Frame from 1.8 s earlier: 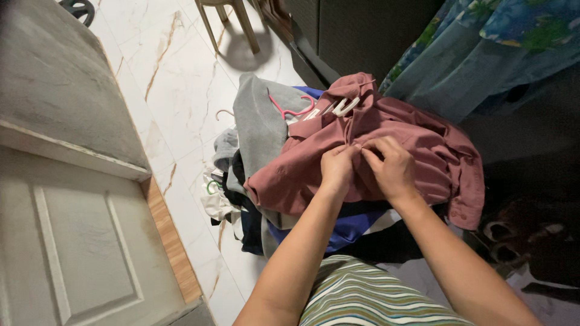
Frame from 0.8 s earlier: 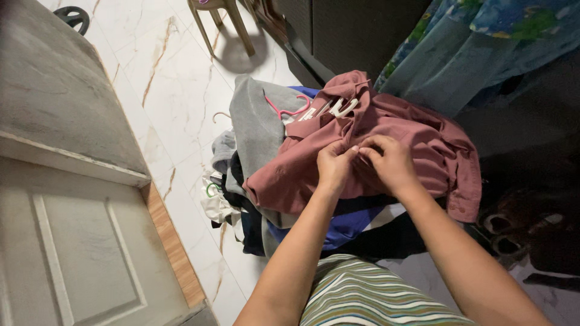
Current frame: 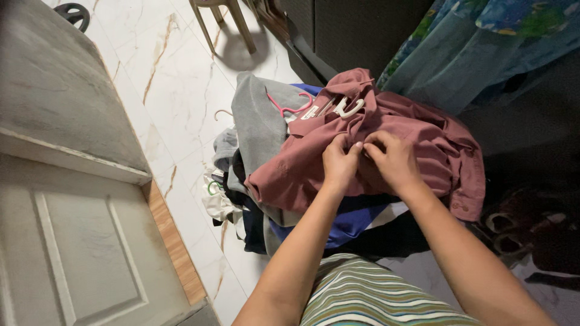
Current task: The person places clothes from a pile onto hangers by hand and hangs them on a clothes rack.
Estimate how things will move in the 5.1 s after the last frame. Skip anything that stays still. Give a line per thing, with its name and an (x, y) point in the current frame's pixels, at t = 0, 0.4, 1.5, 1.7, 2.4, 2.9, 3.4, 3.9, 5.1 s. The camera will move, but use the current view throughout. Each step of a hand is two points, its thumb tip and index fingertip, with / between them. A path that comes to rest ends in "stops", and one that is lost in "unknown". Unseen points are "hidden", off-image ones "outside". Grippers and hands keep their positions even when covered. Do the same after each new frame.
dusty pink button-up shirt: (364, 148) (367, 147) (375, 131) (376, 132) (365, 131) (364, 131) (362, 134) (368, 133) (377, 135)
white plastic hanger: (345, 109) (345, 109) (343, 78) (343, 74) (344, 86) (344, 86) (344, 86) (344, 86) (351, 75)
left hand: (360, 143)/(352, 146) (365, 140)/(356, 141) (349, 87)/(350, 80) (354, 102)/(346, 92) (370, 137)/(370, 139) (372, 134)/(372, 142) (373, 140)/(359, 151) (376, 135)/(370, 155) (363, 99)/(365, 112)
right hand: (367, 144)/(369, 139) (375, 144)/(377, 138) (407, 131)/(401, 122) (395, 125)/(392, 123) (390, 129)/(384, 127) (386, 136)/(380, 134) (386, 135)/(380, 144) (380, 144)/(382, 139) (394, 139)/(392, 136)

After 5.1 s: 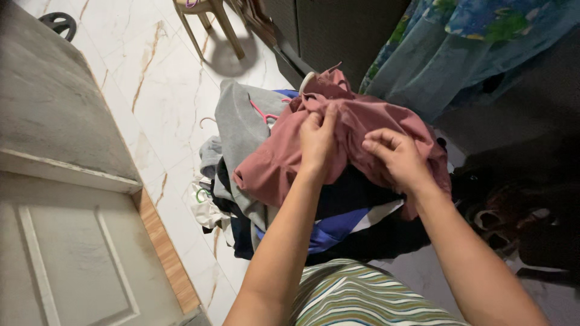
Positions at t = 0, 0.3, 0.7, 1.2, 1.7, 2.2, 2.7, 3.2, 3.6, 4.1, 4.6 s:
dusty pink button-up shirt: (349, 140) (346, 133) (346, 133) (345, 138) (348, 133) (345, 128) (341, 130) (346, 131) (345, 134) (349, 132) (368, 141)
white plastic hanger: (307, 83) (334, 104) stops
left hand: (333, 105)/(337, 118) (359, 137)/(348, 139) (359, 144)/(350, 145) (354, 149)/(356, 142) (364, 139)/(363, 137) (368, 141)/(361, 139) (366, 140)/(366, 135) (363, 144)/(360, 140) (367, 141)/(363, 137) (363, 144)/(361, 142) (365, 134)/(372, 127)
right hand: (365, 145)/(364, 141) (383, 128)/(380, 126) (380, 146)/(377, 133) (378, 144)/(377, 133) (385, 140)/(383, 136) (379, 138)/(382, 130) (376, 140)/(378, 131) (381, 144)/(377, 137) (372, 146)/(374, 140) (377, 141)/(376, 141) (374, 152)/(377, 143)

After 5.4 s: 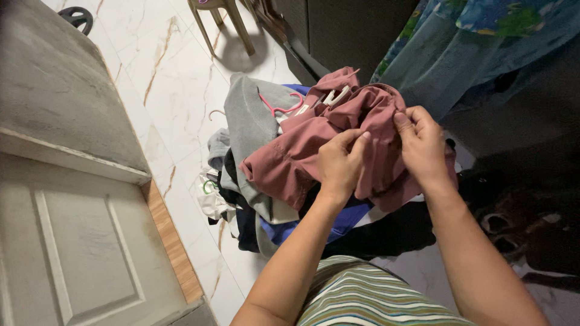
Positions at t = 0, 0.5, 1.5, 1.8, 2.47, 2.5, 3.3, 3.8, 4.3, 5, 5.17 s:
dusty pink button-up shirt: (358, 127) (355, 133) (299, 98) (313, 103) (308, 116) (308, 116) (309, 125) (307, 128) (319, 121) (333, 124) (337, 127)
left hand: (366, 135)/(363, 132) (353, 135)/(349, 143) (196, 63)/(217, 56) (222, 119)/(232, 114) (270, 133)/(271, 124) (267, 128)/(270, 120) (288, 154)/(295, 146) (282, 107)/(277, 96) (326, 139)/(323, 118) (329, 129)/(329, 117) (344, 124)/(336, 116)
right hand: (396, 113)/(395, 121) (389, 142)/(390, 143) (379, 94)/(375, 77) (358, 94)/(348, 82) (293, 144)/(307, 140) (295, 149)/(312, 147) (323, 126)/(320, 115) (321, 116)/(328, 109) (354, 104)/(364, 97) (368, 92)/(377, 96) (364, 97)/(371, 93)

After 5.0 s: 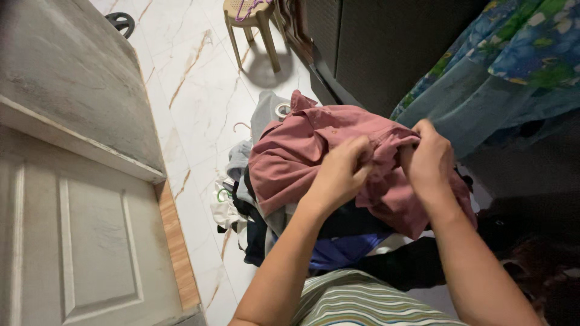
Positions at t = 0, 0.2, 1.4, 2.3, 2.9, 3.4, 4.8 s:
dusty pink button-up shirt: (367, 158) (371, 161) (371, 158) (351, 167) (354, 153) (406, 149) outside
white plastic hanger: (283, 110) (283, 110) (283, 110) (283, 110) (359, 83) (456, 62) outside
left hand: (365, 164)/(366, 153) (380, 161)/(372, 152) (380, 158)/(368, 98) (276, 148)/(253, 131) (283, 144)/(290, 119) (331, 120)/(342, 62) outside
right hand: (405, 131)/(414, 136) (400, 136)/(407, 133) (436, 133)/(421, 129) (366, 141)/(359, 135) (391, 100)/(393, 80) (482, 114)/(492, 114) outside

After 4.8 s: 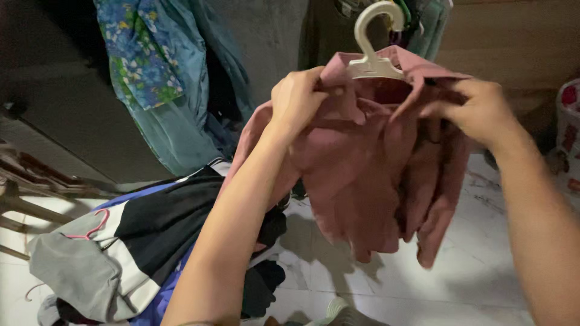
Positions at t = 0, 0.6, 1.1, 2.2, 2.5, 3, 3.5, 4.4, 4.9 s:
dusty pink button-up shirt: (367, 154) (391, 148) (399, 181) (323, 95) (335, 78) (343, 28) (341, 5) (315, 6) (331, 8)
white plastic hanger: (373, 62) (487, 62) (391, 115) (317, 5) (320, 1) outside outside outside outside
left hand: (334, 92)/(328, 75) (302, 91)/(309, 80) (366, 130)/(364, 125) (297, 47)/(297, 48) (310, 36)/(316, 39) outside outside outside outside
right hand: (439, 95)/(441, 89) (486, 104)/(508, 100) (427, 138)/(439, 123) (350, 40)/(350, 31) (347, 13)/(353, 8) outside outside outside outside

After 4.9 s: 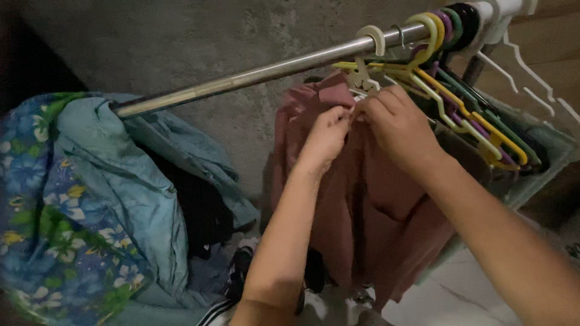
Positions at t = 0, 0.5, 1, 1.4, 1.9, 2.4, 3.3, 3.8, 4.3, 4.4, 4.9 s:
dusty pink button-up shirt: (367, 186) (375, 188) (377, 193) (375, 195) (377, 192) (375, 191) (361, 184) (369, 172) (365, 176) (361, 178) (343, 170)
white plastic hanger: (364, 79) (364, 79) (364, 79) (364, 79) (364, 79) (364, 79) (364, 79) (360, 72) (350, 80) (348, 83) (334, 85)
left hand: (352, 113)/(358, 118) (354, 113)/(356, 126) (357, 115)/(360, 126) (367, 122)/(361, 120) (363, 121)/(358, 113) (364, 117)/(357, 110) (316, 131)/(324, 122) (320, 73)/(318, 81) (303, 79)/(306, 77) (308, 85)/(307, 85) (349, 190)/(326, 179)
right hand: (367, 120)/(362, 109) (372, 123)/(369, 111) (370, 123)/(371, 113) (371, 114)/(370, 105) (373, 121)/(372, 111) (371, 115)/(370, 108) (369, 137)/(373, 98) (409, 122)/(418, 118) (417, 111)/(411, 106) (404, 118)/(405, 115) (398, 153)/(400, 133)

